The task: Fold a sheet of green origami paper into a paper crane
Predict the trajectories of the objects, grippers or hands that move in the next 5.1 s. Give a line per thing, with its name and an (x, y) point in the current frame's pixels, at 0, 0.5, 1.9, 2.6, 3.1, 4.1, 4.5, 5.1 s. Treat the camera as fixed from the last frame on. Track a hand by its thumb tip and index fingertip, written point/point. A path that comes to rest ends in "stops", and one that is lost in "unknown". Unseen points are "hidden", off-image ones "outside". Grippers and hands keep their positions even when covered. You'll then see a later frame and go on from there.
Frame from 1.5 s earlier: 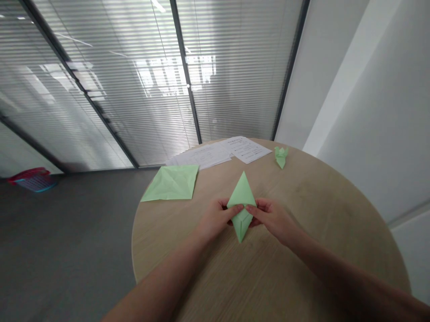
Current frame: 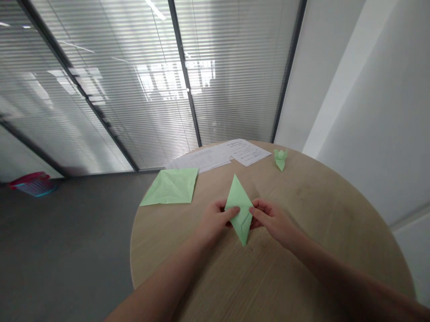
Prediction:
left hand: (242, 209)/(241, 212) (242, 208)/(242, 212) (234, 202)/(235, 209) (236, 204)/(235, 195) (235, 200)/(234, 199) (241, 212)/(238, 201) (241, 215)/(240, 204) (241, 220)/(242, 203)
right hand: (247, 209)/(246, 213) (244, 212)/(245, 217) (253, 206)/(255, 212) (249, 204)/(250, 211) (247, 208)/(249, 211) (249, 211)/(241, 205) (250, 210)/(245, 209) (255, 209)/(257, 210)

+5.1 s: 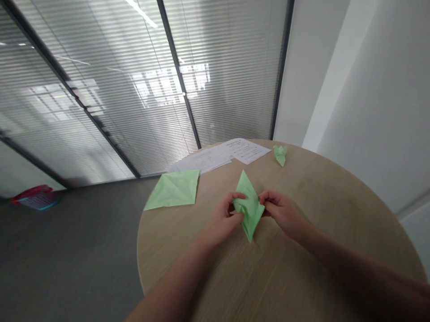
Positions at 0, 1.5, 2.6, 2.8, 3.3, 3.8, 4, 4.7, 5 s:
green origami paper folded into a diamond: (249, 206) (245, 199) (242, 206) (241, 207) (241, 208) (243, 208) (245, 215) (238, 220) (233, 222)
left hand: (245, 217)/(245, 200) (235, 210)/(240, 192) (235, 205)/(234, 200) (231, 196)/(233, 199) (232, 196)/(234, 200) unknown
right hand: (259, 204)/(261, 205) (256, 210)/(251, 192) (251, 212)/(243, 200) (256, 204)/(241, 198) (255, 202)/(242, 195) (254, 197)/(241, 198) (252, 200)/(242, 202) (248, 207)/(233, 209) (242, 225)/(228, 213)

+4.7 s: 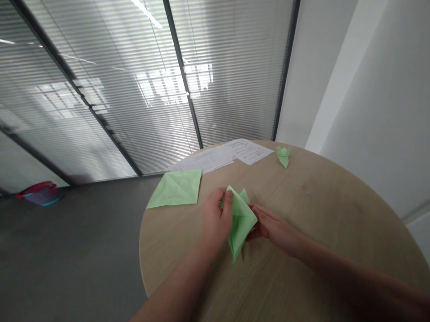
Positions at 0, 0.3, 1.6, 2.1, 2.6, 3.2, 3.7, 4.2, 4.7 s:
green origami paper folded into a diamond: (241, 221) (236, 222) (248, 211) (248, 209) (245, 200) (244, 205) (246, 207) (248, 216) (248, 217)
left hand: (229, 192)/(234, 196) (219, 190)/(230, 184) (241, 199)/(239, 191) (246, 201)/(246, 200) (242, 200)/(232, 197) (240, 198)/(225, 180) (244, 202)/(241, 199) (248, 207)/(248, 200) (243, 205)/(244, 201)
right hand: (252, 208)/(236, 209) (246, 225)/(231, 213) (254, 203)/(244, 197) (260, 197)/(249, 192) (247, 211)/(248, 192) (251, 214)/(250, 188) (248, 216)/(246, 201) (248, 217)/(244, 213) unknown

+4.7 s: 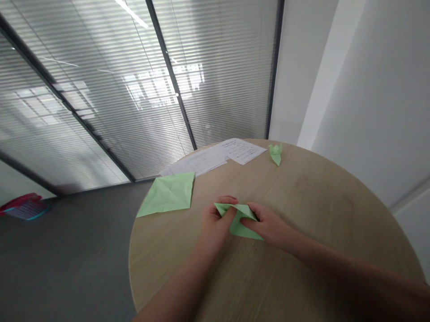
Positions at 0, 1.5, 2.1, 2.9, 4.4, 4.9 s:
green origami paper folded into a diamond: (241, 221) (242, 225) (245, 221) (239, 223) (248, 219) (253, 224)
left hand: (235, 208)/(236, 204) (227, 195)/(234, 201) (225, 195)/(230, 192) (234, 203)/(235, 196) (235, 214)/(235, 204) (235, 232)/(242, 229)

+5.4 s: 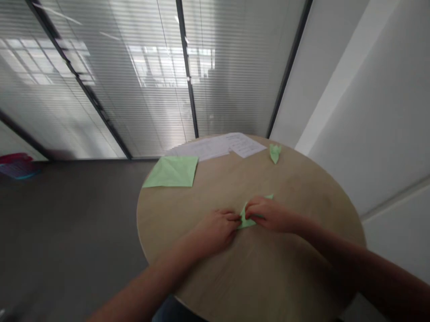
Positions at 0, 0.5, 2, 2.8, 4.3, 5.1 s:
green origami paper folded into a diamond: (251, 215) (252, 219) (254, 218) (256, 211) (246, 208) (244, 182)
right hand: (253, 220)/(247, 225) (245, 225)/(248, 227) (244, 225)/(248, 226) (257, 214)/(249, 194) (251, 205)/(250, 200) (249, 179)/(249, 174)

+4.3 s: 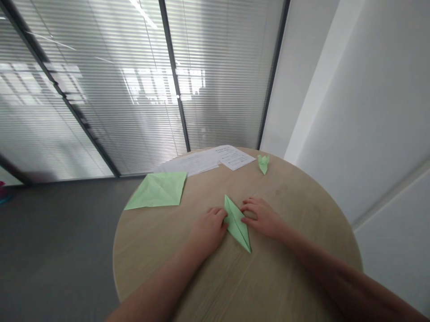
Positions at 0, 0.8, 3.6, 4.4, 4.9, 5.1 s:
green origami paper folded into a diamond: (237, 224) (233, 196) (233, 210) (235, 207) (231, 211) (232, 211)
left hand: (225, 224)/(228, 221) (228, 193)/(223, 190) (227, 206)/(224, 205) (229, 201)/(223, 203) (229, 203)/(222, 208) (228, 206)/(223, 209)
right hand: (242, 220)/(241, 213) (237, 192)/(238, 187) (229, 208)/(228, 213) (237, 199)/(243, 207) (232, 207)/(241, 214) (232, 209)/(239, 213)

